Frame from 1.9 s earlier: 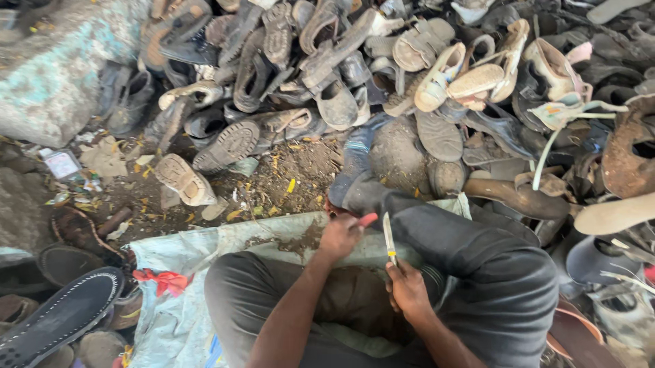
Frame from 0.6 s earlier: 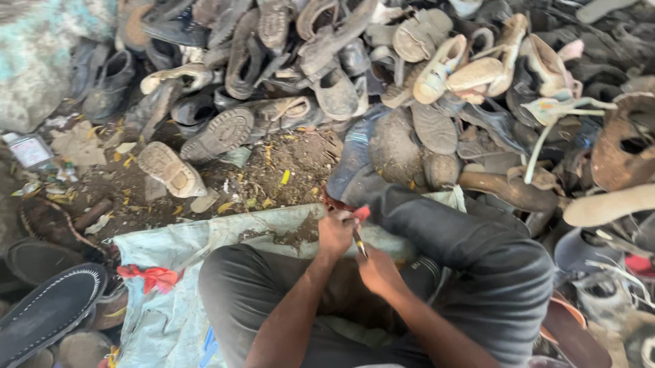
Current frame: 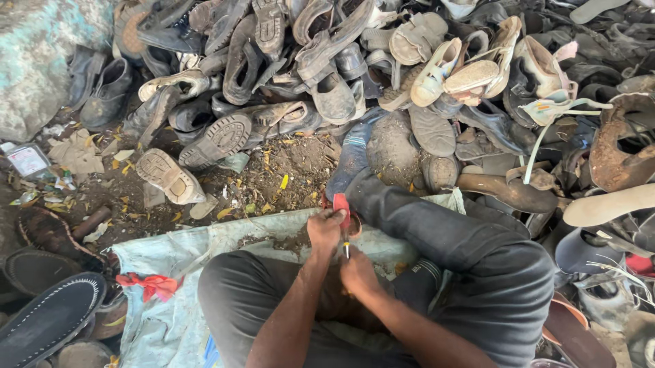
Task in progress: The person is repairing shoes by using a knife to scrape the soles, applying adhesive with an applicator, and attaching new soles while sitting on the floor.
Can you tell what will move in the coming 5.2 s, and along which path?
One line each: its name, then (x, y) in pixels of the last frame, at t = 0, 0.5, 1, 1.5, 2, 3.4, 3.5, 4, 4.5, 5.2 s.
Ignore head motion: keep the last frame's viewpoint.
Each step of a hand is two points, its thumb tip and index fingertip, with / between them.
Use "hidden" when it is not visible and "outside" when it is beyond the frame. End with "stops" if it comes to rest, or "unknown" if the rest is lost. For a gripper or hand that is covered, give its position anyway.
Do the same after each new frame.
knife with yellow and black handle: (347, 246) (341, 242) (352, 262) (359, 246) (351, 241) (342, 249) (337, 245) (344, 257) (344, 256) (357, 250)
small red shoe's tan rubber sole: (351, 224) (350, 224) (349, 224) (340, 216) (333, 218) (322, 235) (320, 235) (321, 230) (318, 220) (319, 218)
red shoe upper: (341, 209) (337, 205) (347, 215) (351, 211) (346, 216) (316, 202) stops
left hand: (343, 212)/(340, 213) (339, 207)/(339, 208) (335, 226)/(336, 220) (332, 226)/(336, 223) (327, 218)/(329, 218) (319, 206)/(321, 216) (317, 206)/(318, 218) (324, 214)/(321, 215) (332, 228)/(322, 232) (334, 223)/(328, 222)
right hand: (344, 260)/(344, 258) (335, 249)/(332, 255) (349, 274)/(350, 281) (356, 253)/(358, 250) (354, 252)/(353, 244) (344, 259)/(346, 254) (339, 257)/(342, 253) (345, 268)/(346, 260) (344, 264)/(345, 256) (357, 258)/(358, 252)

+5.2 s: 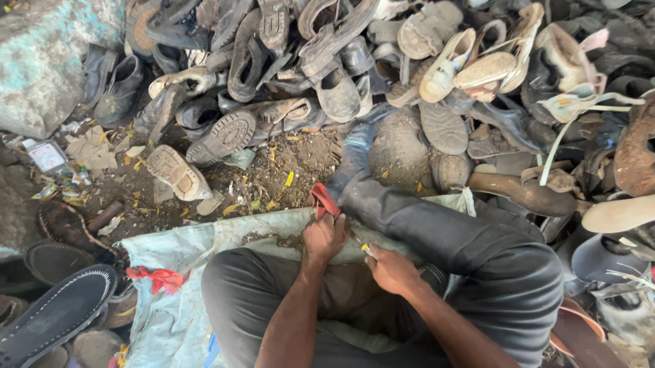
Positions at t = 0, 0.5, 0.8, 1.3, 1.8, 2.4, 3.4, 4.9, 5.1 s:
knife with yellow and black handle: (365, 248) (362, 253) (356, 243) (356, 247) (357, 260) (355, 257) (345, 242) (341, 233) (340, 233)
small red shoe's tan rubber sole: (327, 215) (335, 227) (334, 228) (335, 228) (339, 228) (342, 225) (343, 223) (332, 217) (332, 217)
red shoe upper: (324, 199) (321, 200) (322, 201) (322, 200) (322, 201) (324, 201) (321, 200) (297, 218) (297, 213)
left hand: (343, 220)/(337, 219) (339, 214)/(334, 218) (340, 219)/(338, 218) (342, 221)/(340, 217) (338, 216)/(338, 216) (338, 214)/(340, 224) (333, 211)/(338, 215) (316, 214)/(312, 216) (315, 218)/(309, 219)
right hand: (365, 257)/(366, 251) (363, 261)/(366, 259) (358, 253)/(360, 253) (358, 257)/(359, 262) (354, 264)/(356, 266) (353, 270)/(354, 276) (342, 254)/(344, 252) (347, 242)/(342, 226) (336, 235)/(334, 226)

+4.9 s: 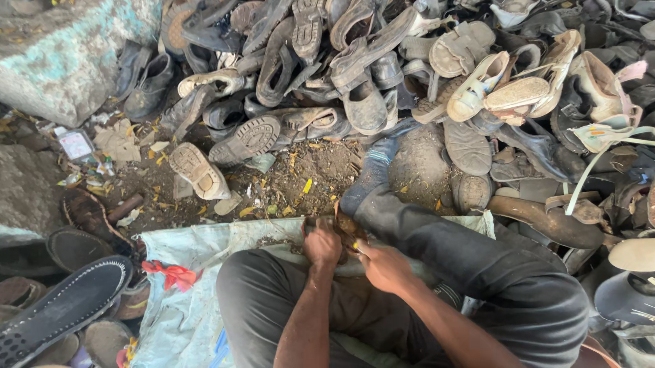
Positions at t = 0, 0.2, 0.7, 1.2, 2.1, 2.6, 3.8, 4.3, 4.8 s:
knife with yellow and black handle: (355, 244) (354, 245) (351, 246) (347, 247) (360, 263) (370, 275) (406, 260) (405, 259) (379, 268)
red shoe upper: (311, 225) (312, 220) (306, 225) (299, 240) (310, 248) (311, 259) hidden hidden hidden
left hand: (331, 223)/(327, 224) (329, 226)/(323, 226) (322, 230)/(317, 230) (322, 232)/(316, 237) (336, 244)/(332, 246) (332, 248)/(330, 251) (526, 298)/(540, 268) (337, 238)/(342, 236) (247, 273)/(256, 261)
right hand: (361, 255)/(357, 238) (350, 246)/(349, 236) (356, 254)/(355, 249) (354, 254)/(349, 240) (380, 285)/(371, 264) (379, 290)/(371, 271) (407, 281)/(410, 263) (408, 279)/(412, 265) (394, 282)/(376, 284)

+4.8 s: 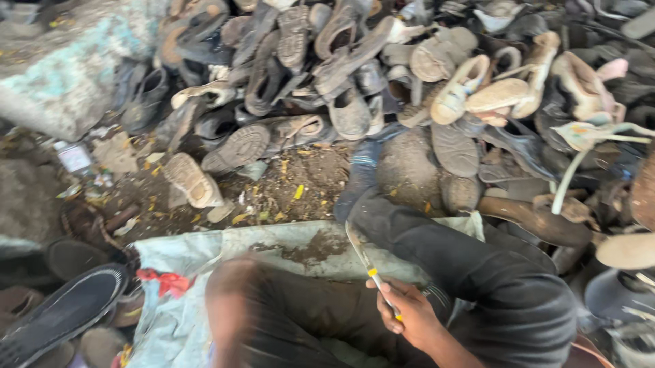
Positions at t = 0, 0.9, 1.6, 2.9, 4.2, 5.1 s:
knife with yellow and black handle: (372, 272) (480, 201) (479, 172) (392, 249) (376, 246) (370, 260)
dusty grey-brown sandal: (454, 149) (454, 149) (442, 150) (336, 246) (314, 245) (319, 243)
left hand: (240, 279)/(249, 267) (338, 249)/(337, 241) (354, 248)/(351, 247) (330, 232)/(330, 229) (351, 240)/(345, 233) (351, 238)/(348, 233)
right hand: (386, 286)/(369, 288) (452, 208)/(456, 209) (450, 163)/(454, 164) (386, 265)/(387, 267) (380, 254)/(378, 256) (374, 266)/(373, 267)

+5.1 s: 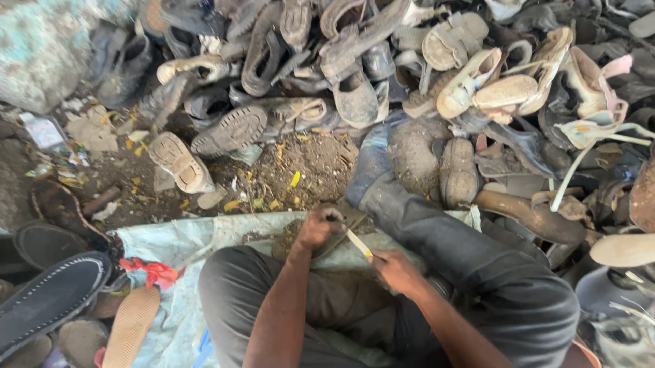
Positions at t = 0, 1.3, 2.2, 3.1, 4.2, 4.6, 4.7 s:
knife with yellow and black handle: (364, 250) (365, 236) (348, 225) (327, 251) (370, 246) (367, 249) (364, 246)
dusty grey-brown sandal: (315, 233) (318, 236) (314, 238) (328, 231) (337, 220) stops
left hand: (346, 228)/(343, 222) (328, 211)/(324, 202) (329, 211)/(327, 208) (307, 203)/(302, 202) (329, 206)/(318, 199) (334, 209)/(320, 207) (333, 208)/(320, 209)
right hand: (369, 256)/(367, 257) (366, 247)/(365, 234) (351, 232)/(347, 226) (332, 258)/(329, 247) (370, 258)/(370, 244) (368, 257)/(365, 252) (365, 254)/(363, 244)

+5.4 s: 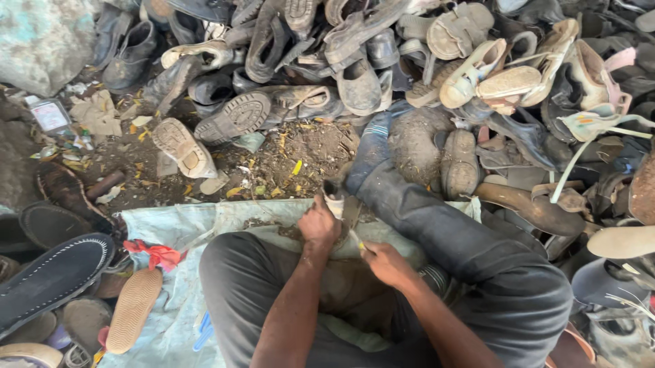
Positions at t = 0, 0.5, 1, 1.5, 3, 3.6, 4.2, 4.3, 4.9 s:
knife with yellow and black handle: (361, 246) (362, 250) (358, 266) (354, 251) (330, 255) (346, 239) (353, 227) (353, 237) (337, 242)
dusty grey-brown sandal: (342, 217) (342, 213) (341, 212) (334, 216) (331, 215) (327, 214) (333, 209) (337, 208) (341, 213)
left hand: (332, 210)/(319, 200) (334, 204)/(318, 197) (328, 203)/(313, 198) (291, 191)/(301, 195) (279, 192)/(283, 197) (297, 233)/(305, 220) (322, 220)/(320, 211) (323, 225)/(322, 215) (326, 238)/(325, 230)
right hand: (363, 254)/(361, 246) (364, 260)/(362, 248) (361, 274)/(359, 263) (358, 264)/(357, 244) (334, 270)/(331, 251) (346, 256)/(344, 237) (353, 245)/(354, 225) (353, 252)/(355, 232) (337, 254)/(339, 232)

